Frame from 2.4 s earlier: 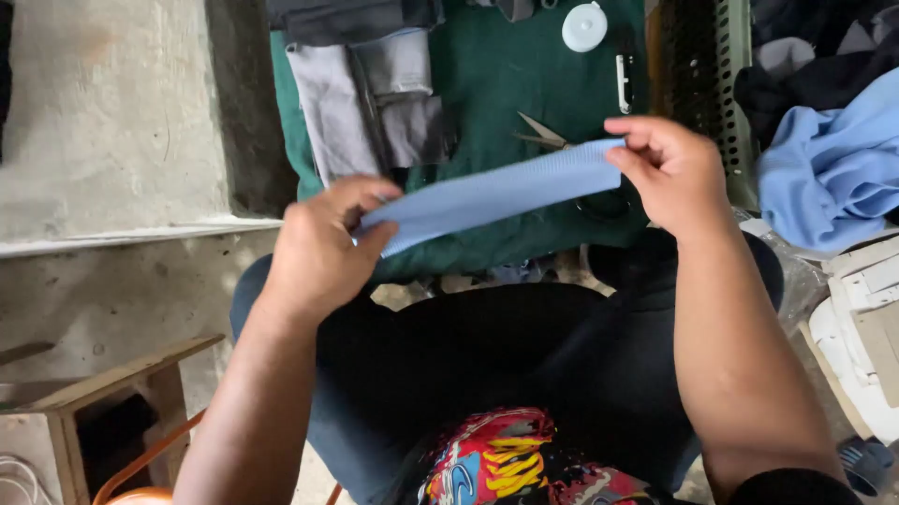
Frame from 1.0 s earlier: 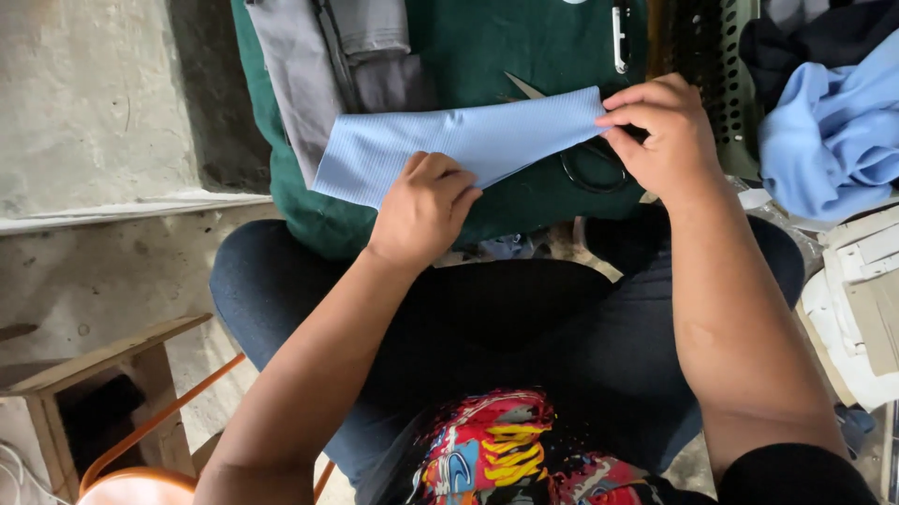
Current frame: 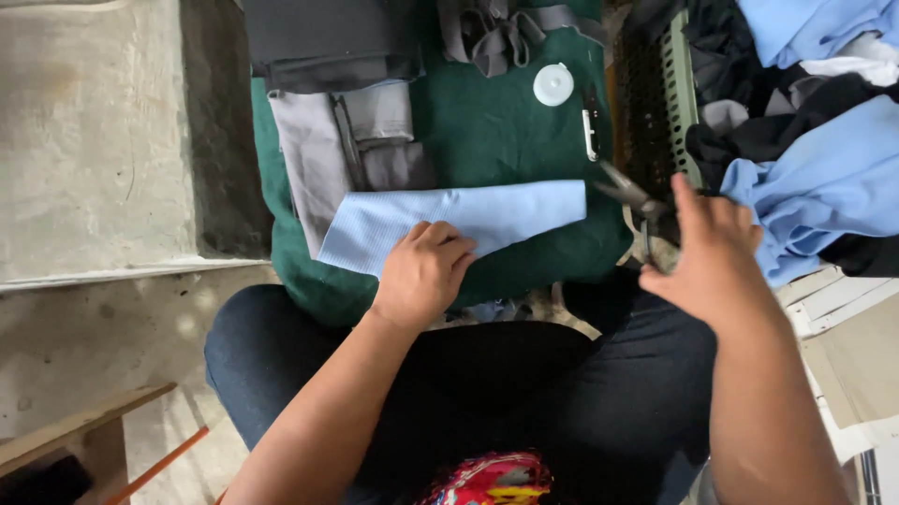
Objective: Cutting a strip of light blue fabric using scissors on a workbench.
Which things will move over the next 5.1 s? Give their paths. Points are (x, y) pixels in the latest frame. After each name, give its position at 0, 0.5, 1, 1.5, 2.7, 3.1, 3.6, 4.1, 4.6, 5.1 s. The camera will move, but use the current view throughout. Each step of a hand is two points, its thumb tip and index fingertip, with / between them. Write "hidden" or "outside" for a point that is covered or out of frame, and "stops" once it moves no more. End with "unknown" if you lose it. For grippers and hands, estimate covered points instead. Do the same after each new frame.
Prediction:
light blue fabric strip: (457, 213) (452, 213) (455, 215) (442, 230) (445, 230) (448, 228) (432, 228) stops
black-handled scissors: (646, 208) (508, 132) stops
left hand: (471, 259)/(469, 251) (475, 257)/(474, 245) (478, 258)/(475, 248) (545, 242)/(551, 207) (546, 206)/(563, 186) (555, 222)/(563, 224) (518, 241)/(529, 196) (498, 259)/(499, 219) (510, 248)/(504, 243) (510, 240)/(504, 243)
right hand: (647, 275)/(683, 174) (533, 170)/(507, 111) (562, 214)/(576, 214) (550, 214)/(560, 205) (575, 216)/(574, 205) (580, 206)/(582, 204) (569, 203)/(549, 175) (537, 256)/(533, 214) (551, 231)/(549, 225) (551, 230)/(554, 228)

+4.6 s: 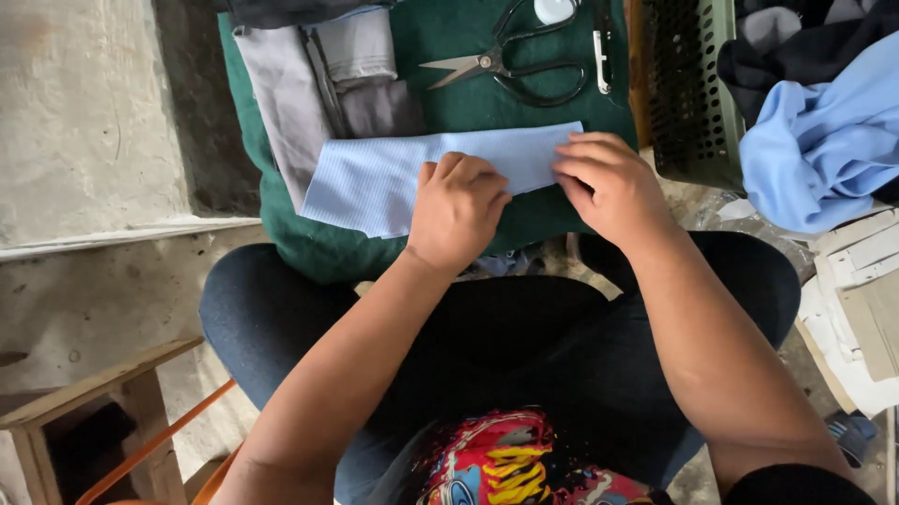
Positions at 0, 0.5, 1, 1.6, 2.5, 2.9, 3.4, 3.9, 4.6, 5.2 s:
light blue fabric strip: (419, 168) (423, 167) (421, 168) (416, 170) (476, 168) (439, 179) (430, 177) (424, 169) stops
left hand: (509, 194)/(503, 189) (508, 184)/(502, 188) (505, 188)/(496, 196) (511, 195)/(497, 190) (487, 235)/(471, 163) (399, 221)/(406, 212) (361, 234)/(342, 220) (378, 250)/(371, 224) (373, 247)/(372, 229) (375, 232)/(379, 235)
right hand: (555, 173)/(553, 167) (555, 172)/(558, 170) (548, 177)/(553, 178) (556, 180)/(556, 186) (490, 237)/(509, 140) (478, 249)/(474, 177) (450, 263)/(436, 201) (421, 237)/(408, 207) (420, 239)/(403, 215) (405, 236)/(398, 211)

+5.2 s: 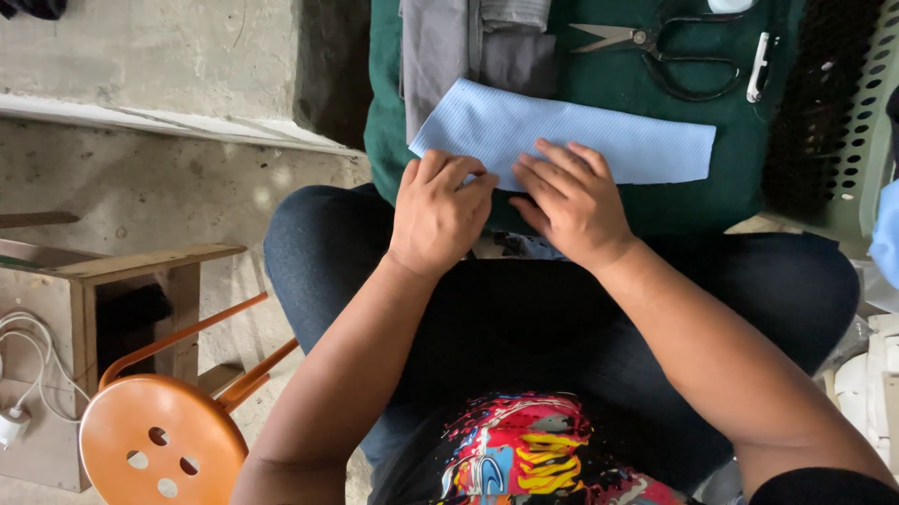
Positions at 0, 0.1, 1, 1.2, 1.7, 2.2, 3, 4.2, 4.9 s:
light blue fabric strip: (551, 132) (553, 132) (599, 161) (608, 215) (569, 277) (565, 269) (630, 92) (608, 119) (610, 119)
left hand: (487, 181)/(489, 185) (490, 178)/(488, 186) (507, 191)/(530, 138) (535, 203)/(590, 150) (537, 242)/(553, 261) (545, 257)/(546, 257) (576, 167)/(553, 190) (543, 176)/(537, 167) (550, 178)/(546, 176)
right hand: (509, 194)/(512, 167) (498, 194)/(504, 167) (623, 178)/(600, 154) (654, 203)/(638, 182) (645, 293)/(632, 284) (611, 267)/(604, 278) (641, 170)/(644, 195) (624, 213)/(637, 191) (622, 216)/(639, 199)

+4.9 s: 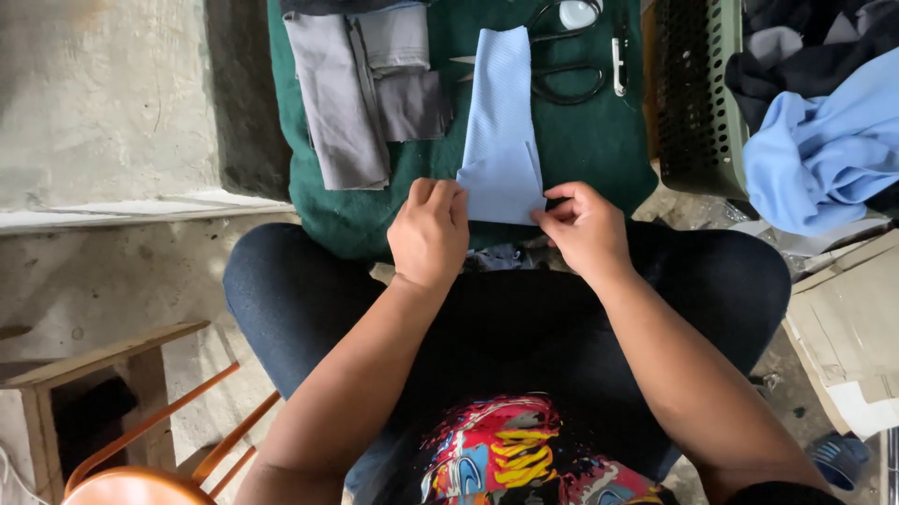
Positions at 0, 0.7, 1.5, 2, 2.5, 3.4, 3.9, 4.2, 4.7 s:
black-handled scissors: (544, 60) (544, 60) (547, 66) (651, 65) (634, 246) (631, 232) (603, 225) (621, 243) (609, 257)
left hand: (459, 195)/(455, 194) (499, 247)/(490, 209) (450, 205)/(464, 193) (459, 206)/(468, 190) (509, 232)/(514, 238) (470, 192)/(445, 161) (454, 194)/(443, 183) (504, 250)/(501, 225) (488, 209)/(497, 197)
right hand: (533, 216)/(545, 197) (544, 88)/(549, 46) (556, 85)/(547, 33) (644, 97)/(675, 49) (621, 270)/(652, 233) (565, 226)/(574, 241) (547, 224)/(559, 227) (600, 273)/(602, 247) (589, 296)/(617, 267)

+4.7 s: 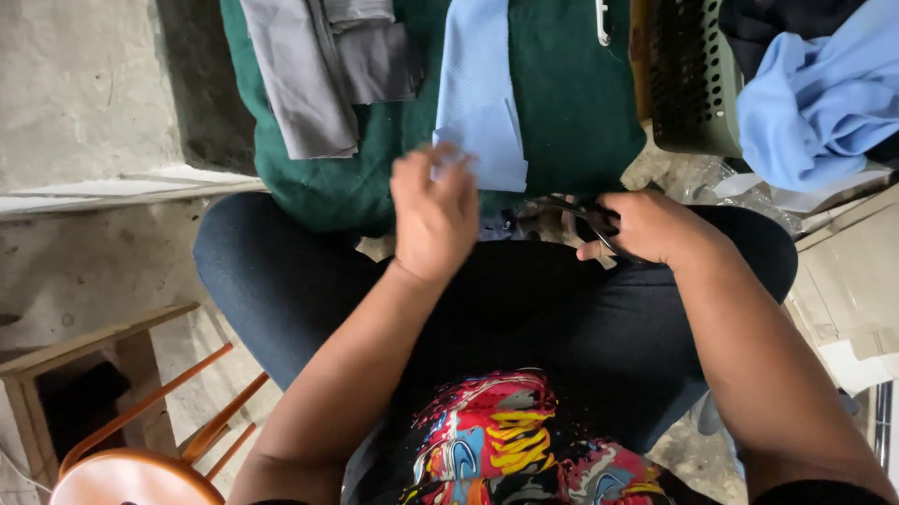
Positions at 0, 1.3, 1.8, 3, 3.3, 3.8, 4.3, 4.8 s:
light blue fabric strip: (478, 95) (485, 84) (491, 86) (477, 97) (477, 97) (475, 105) (473, 111) (476, 114)
black-handled scissors: (593, 222) (609, 208) (603, 207) (578, 209) (571, 205) stops
left hand: (464, 174)/(473, 161) (494, 160)/(487, 97) (483, 141)/(486, 123) (465, 157)/(476, 117) (502, 215)/(504, 218) (488, 187)/(504, 195) (497, 182)/(510, 207) (507, 187)/(509, 205)
right hand: (575, 264)/(605, 233) (581, 247)/(609, 214) (597, 220)/(614, 211) (558, 228)/(568, 228) (548, 234)/(572, 228) (546, 241)/(566, 207) (544, 235)/(560, 230) (547, 227)/(583, 243)

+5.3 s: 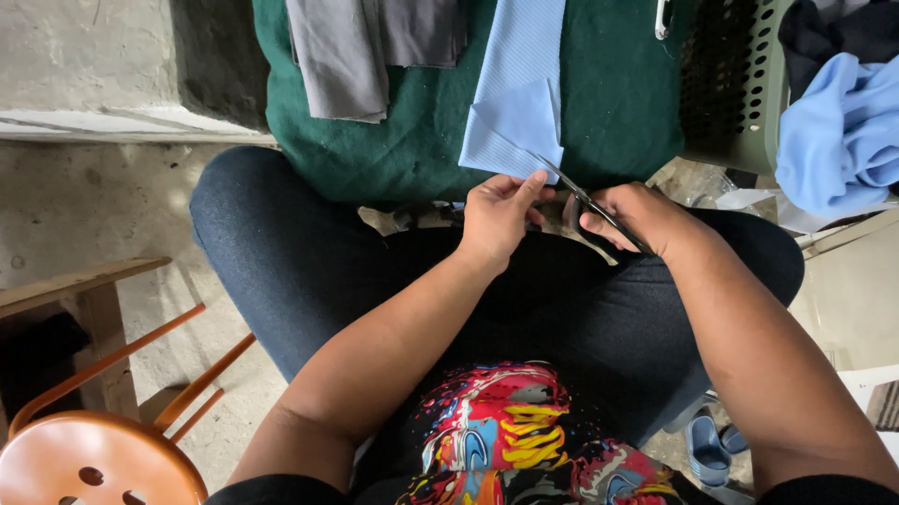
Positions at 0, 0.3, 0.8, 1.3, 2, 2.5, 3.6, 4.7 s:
left hand: (544, 173)/(541, 191) (544, 173)/(541, 193) (543, 171)/(541, 192) (542, 171)/(540, 192) (537, 168)/(541, 191) (520, 169)/(530, 189) stops
right hand: (570, 223)/(607, 244) (570, 223)/(609, 242) (570, 221)/(609, 235) (569, 225)/(610, 237) (569, 232)/(606, 237) (568, 226)/(589, 226) (560, 221)/(585, 223) (547, 219)/(588, 220)

